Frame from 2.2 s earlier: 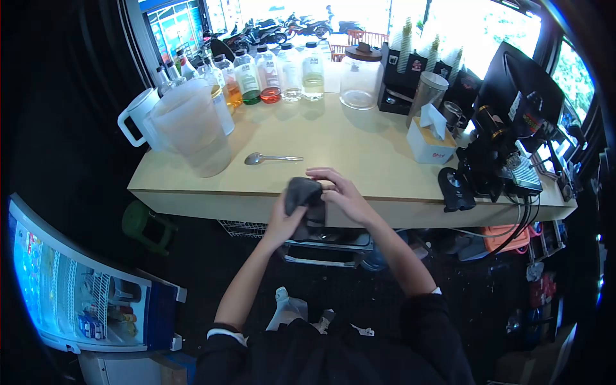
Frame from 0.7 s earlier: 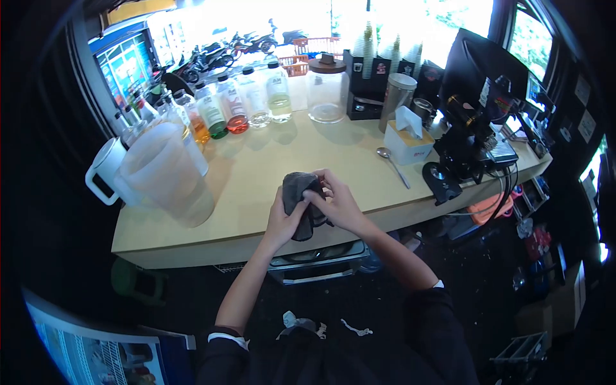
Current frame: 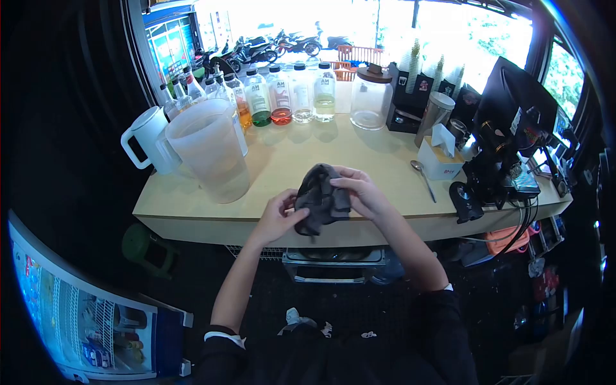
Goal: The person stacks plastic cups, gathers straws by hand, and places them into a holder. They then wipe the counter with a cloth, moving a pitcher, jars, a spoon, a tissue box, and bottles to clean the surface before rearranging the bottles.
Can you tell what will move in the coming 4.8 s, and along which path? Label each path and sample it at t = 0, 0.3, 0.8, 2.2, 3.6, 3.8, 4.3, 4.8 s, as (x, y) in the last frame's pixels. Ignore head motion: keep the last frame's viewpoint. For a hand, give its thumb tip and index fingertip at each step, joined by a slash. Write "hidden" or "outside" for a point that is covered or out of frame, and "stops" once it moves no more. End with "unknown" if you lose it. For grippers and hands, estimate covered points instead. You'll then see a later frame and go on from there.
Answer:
dark gray cloth: (321, 198) (325, 182) (327, 177) (279, 173) hidden (314, 159) stops
large translucent plastic pitcher: (211, 151) (211, 151) (211, 151) (176, 148) (182, 149) stops
glass jar with wooden lid: (371, 98) (371, 98) (371, 98) (371, 98) (369, 95) (366, 98) (374, 125) (281, 129)
left hand: (308, 211)/(305, 191) (286, 176)/(287, 168) (281, 181)/(270, 159) (198, 174)/(154, 167) unknown
right hand: (334, 178)/(324, 169) (358, 167)/(349, 156) (331, 187)/(332, 164) (205, 181)/(213, 156) (360, 80)/(388, 70) (358, 83)/(383, 73) (372, 115)/(393, 92) (278, 121)/(295, 88)

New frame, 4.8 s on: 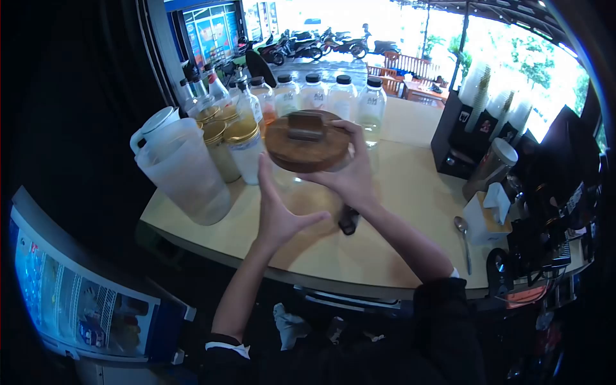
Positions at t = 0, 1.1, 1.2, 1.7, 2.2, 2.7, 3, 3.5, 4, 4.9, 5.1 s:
dark gray cloth: (347, 220) (350, 203) (355, 188) (355, 188) (355, 188) (355, 188) (355, 188) (355, 188) (357, 197) (371, 210) (380, 208)
glass jar with wooden lid: (308, 173) (257, 172) stops
black-capped bottle of pale yellow syrup: (371, 113) (371, 113) (371, 113) (370, 118) (409, 139) (470, 177) (484, 167) (473, 166) stops
black-capped clear bottle, nearly empty: (342, 100) (342, 100) (342, 100) (345, 123) (350, 119) (450, 184) (461, 207) (465, 197) stops
left hand: (326, 213)/(262, 154) (350, 175)/(343, 149) (362, 137)/(350, 113) (359, 88)/(344, 66) (365, 88)/(350, 79) (475, 155)/(463, 138) (497, 187)/(489, 159) (389, 191)/(387, 166) (335, 184)/(326, 167) (350, 174)/(351, 182) (369, 174)/(371, 172)
right hand: (303, 173)/(333, 123) (333, 177)/(338, 157) (351, 148)/(360, 132) (367, 90)/(372, 70) (421, 108)/(431, 102) (477, 149)/(484, 139) (488, 144)/(495, 131) (414, 152)/(410, 138) (339, 187)/(340, 169) (366, 182)/(362, 173) (379, 174)/(376, 173)

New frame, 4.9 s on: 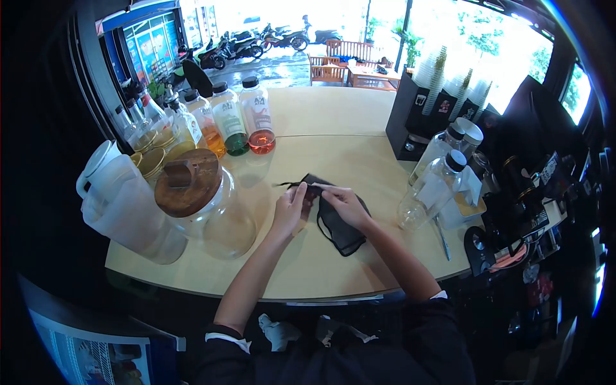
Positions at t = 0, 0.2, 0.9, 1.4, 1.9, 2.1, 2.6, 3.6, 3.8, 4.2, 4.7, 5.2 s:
dark gray cloth: (334, 217) (344, 217) (345, 199) (340, 236) (355, 184) (375, 161) (380, 152) (314, 161) (365, 152) (367, 190) (299, 172) (350, 168)
left hand: (305, 183)/(307, 190) (325, 182)/(327, 178) (270, 196)/(276, 188) (282, 207)/(275, 191) (289, 189)/(281, 173) (287, 195)/(277, 179) (287, 195)/(277, 179) (287, 195)/(277, 179) (286, 194)/(276, 178) (287, 194)/(277, 179) (285, 185)/(272, 166) (292, 182)/(284, 165)
right hand: (323, 189)/(317, 179) (337, 182)/(333, 180) (419, 184)/(414, 179) (399, 213)/(397, 204) (343, 183)/(344, 166) (360, 149)/(372, 139) (367, 139)/(379, 133) (302, 167)/(300, 150) (349, 140)/(360, 129) (348, 184)/(364, 170) (283, 172)/(284, 153) (332, 151)/(345, 141)

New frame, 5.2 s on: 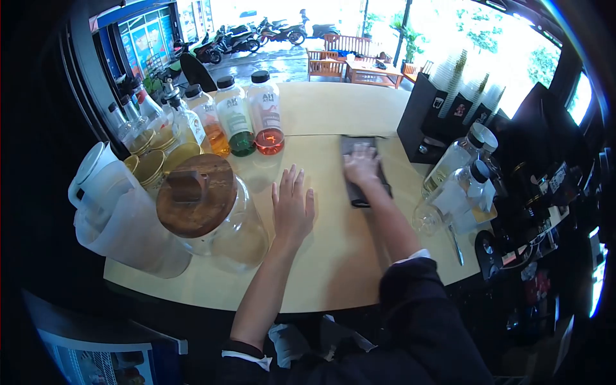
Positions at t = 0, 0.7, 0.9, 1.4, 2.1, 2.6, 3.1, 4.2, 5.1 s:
dark gray cloth: (364, 170) (380, 200) (351, 229) (299, 221) (318, 169) (388, 197) (303, 199) (363, 251) (363, 251)
glass jar with wooden lid: (213, 214) (213, 214) (213, 214) (213, 214) (214, 214) (217, 208) (217, 206) (226, 203) (356, 132)
left hand: (309, 189)/(299, 170) (308, 195)/(299, 176) (313, 197)/(306, 175) (234, 268)/(196, 259) (240, 260)/(176, 227) (243, 255)/(181, 216) (238, 255)/(176, 208) (237, 246)/(185, 188) (361, 165)/(323, 119)
right hand: (346, 153)/(358, 141) (363, 186)/(376, 170) (333, 231)/(330, 206) (273, 228)/(265, 203) (298, 166)/(298, 149) (374, 181)/(395, 171) (281, 200)/(279, 178) (242, 245)/(264, 176) (363, 158)/(391, 138)

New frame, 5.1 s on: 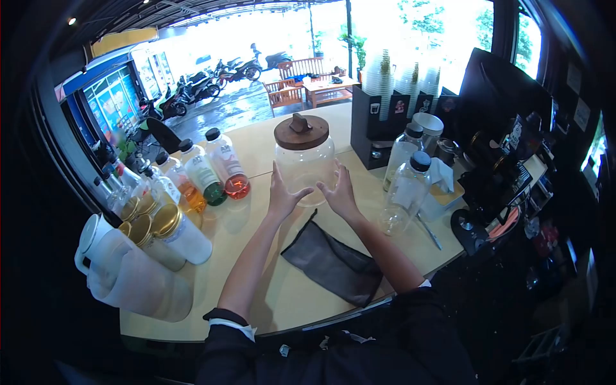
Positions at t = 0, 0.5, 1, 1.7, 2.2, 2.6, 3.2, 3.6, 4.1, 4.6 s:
dark gray cloth: (332, 264) (332, 264) (332, 264) (259, 233) (313, 220) (290, 277) (251, 321) (382, 262) (291, 231) (366, 212)
glass jar with wooden lid: (305, 160) (341, 141) stops
left hand: (314, 188)/(272, 157) (353, 165)/(311, 141) (347, 161)/(310, 139) (219, 266)/(203, 246) (209, 285)/(200, 266) (205, 297)/(196, 281) (222, 321)/(207, 309) (264, 313)/(252, 299) (272, 306)/(257, 291) (273, 305)/(257, 291)
right hand: (315, 181)/(336, 156) (338, 181)/(359, 158) (328, 207)/(337, 174) (240, 224)/(239, 206) (291, 208)/(299, 191) (272, 286)/(260, 266) (228, 336)/(214, 324) (360, 264)/(367, 239) (264, 228)/(269, 205) (346, 196)/(365, 181)

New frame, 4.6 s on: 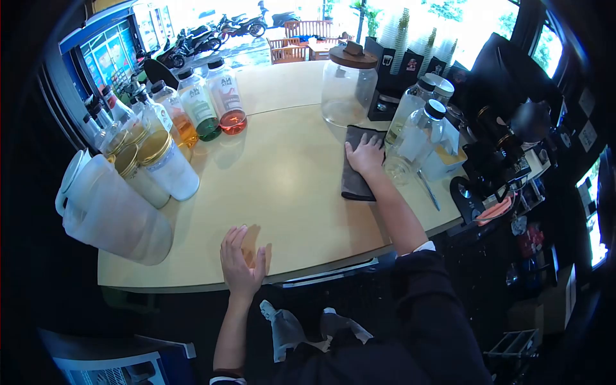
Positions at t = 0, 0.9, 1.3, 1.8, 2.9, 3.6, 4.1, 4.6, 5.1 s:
dark gray cloth: (365, 163) (237, 252) (362, 214) (446, 226) (345, 214) stops
black-capped bottle of pale yellow syrup: (409, 108) (409, 108) (409, 108) (409, 108) (409, 108) (409, 108) (409, 108) (413, 112) (392, 117)
black-capped clear bottle, nearly empty: (416, 141) (416, 141) (416, 141) (416, 141) (371, 116) (305, 89) (304, 84) (314, 78) (314, 78)
left hand: (260, 245)/(245, 226) (228, 262)/(205, 241) (258, 259)/(239, 239) (324, 255)/(310, 233) (337, 164)/(322, 125) (319, 110)/(290, 93) (318, 106)/(291, 91) (413, 127)/(389, 92) (400, 137)/(384, 105)
right hand: (348, 141)/(368, 130) (222, 265)/(202, 247) (344, 211)/(345, 185) (458, 218)/(458, 212) (356, 128)/(397, 103) (349, 125)/(365, 93) (365, 139)/(375, 110) (428, 127)/(443, 112) (416, 136)/(432, 118)

